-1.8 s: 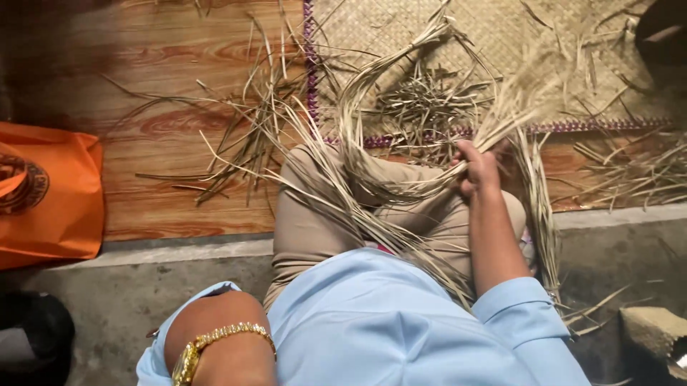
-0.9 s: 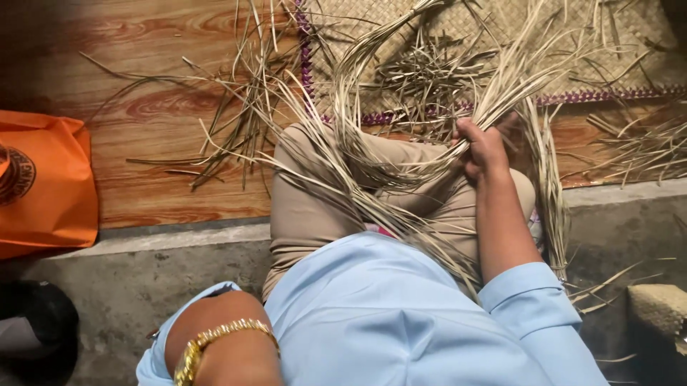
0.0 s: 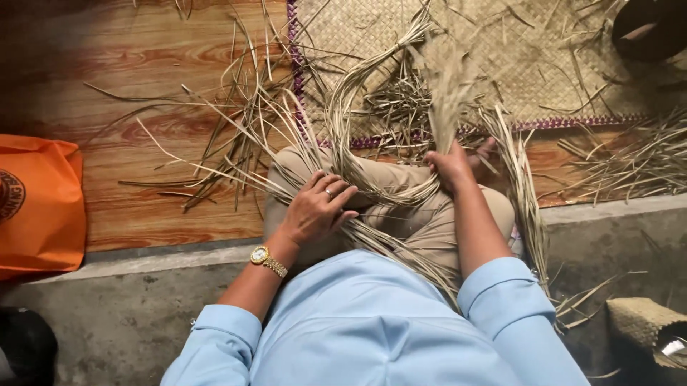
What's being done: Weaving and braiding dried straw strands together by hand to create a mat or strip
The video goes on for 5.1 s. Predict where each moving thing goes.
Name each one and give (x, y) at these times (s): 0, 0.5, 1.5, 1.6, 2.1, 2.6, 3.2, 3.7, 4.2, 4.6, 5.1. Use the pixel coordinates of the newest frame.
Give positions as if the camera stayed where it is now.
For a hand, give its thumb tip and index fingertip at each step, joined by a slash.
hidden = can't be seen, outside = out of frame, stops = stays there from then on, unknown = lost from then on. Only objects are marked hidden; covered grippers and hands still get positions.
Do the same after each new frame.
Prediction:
thick curved straw bundle tied at one end: (384, 196) (384, 193) (377, 177) (377, 177) (378, 195) stops
loosely interwoven bunch of straw strands: (356, 228) (355, 227) (306, 238) stops
single long straw strand: hidden hidden hidden hidden (373, 215) (350, 218) (367, 219) (386, 231) (398, 218) (389, 194) (376, 183)
left hand: (358, 213)/(356, 189) (358, 213)/(350, 203) (377, 204)/(372, 206) (381, 203)/(383, 199) (393, 235)/(392, 213) (281, 125)/(297, 126) (243, 123)/(257, 115) (235, 120)/(250, 107) (217, 108)/(233, 100) (206, 108)/(220, 109) (202, 124)/(215, 124)
right hand: (427, 153)/(436, 144) (432, 157)/(456, 148) (387, 182)/(391, 181) (390, 180)/(391, 177) (383, 229)/(382, 224) (397, 272)/(402, 271) (484, 316)/(486, 318) (541, 325)/(537, 326) unknown

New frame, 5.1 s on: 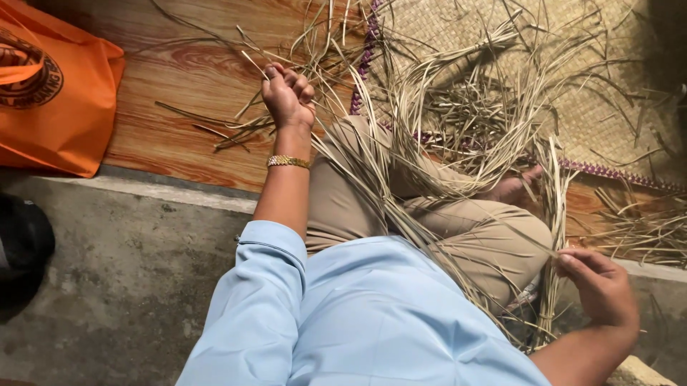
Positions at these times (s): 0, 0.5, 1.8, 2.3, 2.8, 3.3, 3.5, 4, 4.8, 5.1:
single long straw strand: (424, 176) (413, 177) (397, 170) (401, 171) (422, 191) (439, 189) (430, 174) (408, 185) (428, 209) (383, 164)
left hand: (267, 66)/(280, 70) (267, 73)/(262, 69) (214, 61)/(239, 73) (272, 54)/(255, 41) (474, 247)/(465, 240) (463, 195)/(470, 203) (432, 141)/(442, 153) (356, 67)/(372, 75) (313, 57)/(329, 64) (248, 31)/(266, 33)
right hand: (566, 262)/(562, 254) (561, 267)/(557, 251) (540, 261)/(539, 251) (545, 258)/(548, 253) (499, 238)/(510, 235) (450, 250)/(447, 243) (447, 261)/(447, 253) (505, 334)/(487, 329) (570, 363)/(552, 353) (492, 260)/(489, 249)

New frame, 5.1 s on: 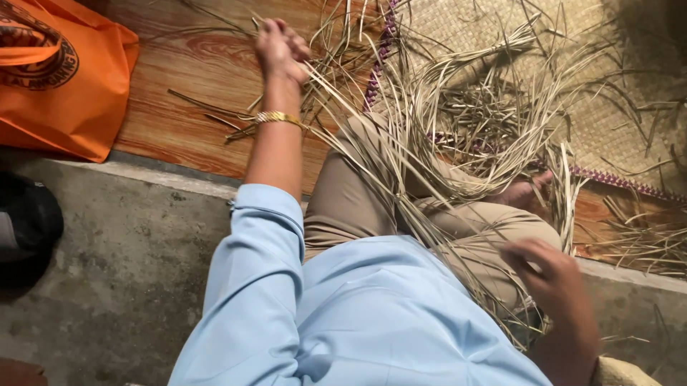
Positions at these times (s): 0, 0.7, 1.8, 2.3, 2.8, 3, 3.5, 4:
single long straw strand: (397, 161) (372, 148) hidden hidden hidden hidden hidden hidden
left hand: (267, 22)/(285, 24) (237, 26)/(250, 30) (311, 105)/(313, 112) (407, 180)/(403, 181) (415, 187)/(395, 188) (415, 188)/(399, 189) (351, 149)/(358, 146) (330, 135)/(338, 134)
right hand: (503, 261)/(499, 250) (464, 229)/(461, 218) (424, 212)/(420, 207) (426, 205)/(421, 199) (425, 207)/(419, 199) (433, 199)/(428, 193) (422, 216)/(422, 213) (425, 217)/(420, 214)

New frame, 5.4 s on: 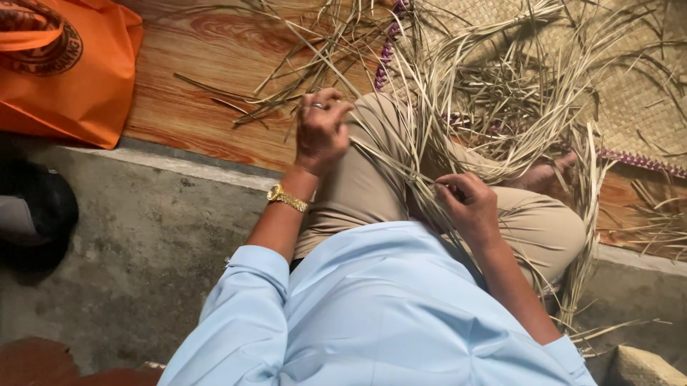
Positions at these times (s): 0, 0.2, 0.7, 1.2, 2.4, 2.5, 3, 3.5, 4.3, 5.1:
loosely interwoven bunch of straw strands: (416, 180) (415, 180) (417, 182) (419, 184) (396, 168) (395, 166) (390, 165) (385, 166) (380, 166) (387, 166)
left hand: (342, 124)/(352, 116) (402, 163)/(400, 161) (411, 168)/(405, 164) (419, 167)/(410, 168) (381, 169)/(387, 163) (385, 168)/(388, 159) (384, 168)/(380, 160) (378, 173)/(376, 161) (376, 172)/(375, 168) (380, 170)/(382, 162)
right hand: (436, 187)/(436, 181) (435, 187)/(436, 180) (430, 189)/(431, 181) (423, 189)/(425, 181) (405, 168)/(408, 163) (404, 166)/(407, 161) (395, 162)/(402, 159) (393, 161)/(398, 158) (375, 169)/(379, 160) (391, 161)/(396, 154)

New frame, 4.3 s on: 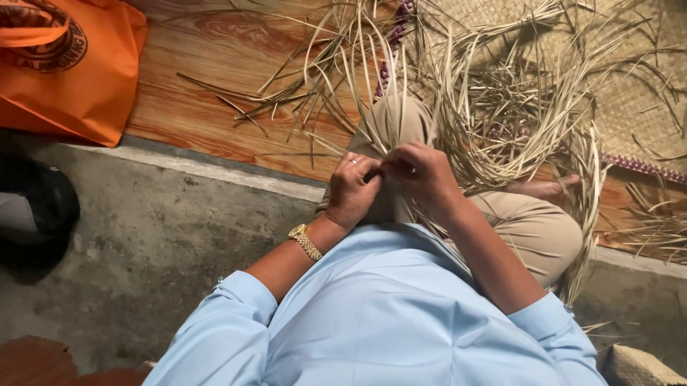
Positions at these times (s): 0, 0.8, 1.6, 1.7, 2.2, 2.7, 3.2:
right hand: (382, 169)/(387, 161) (399, 161)/(404, 155) (401, 180)/(407, 177) (405, 179)/(407, 176) (397, 186)/(406, 183) (398, 162)/(393, 161) (397, 162)/(405, 150)

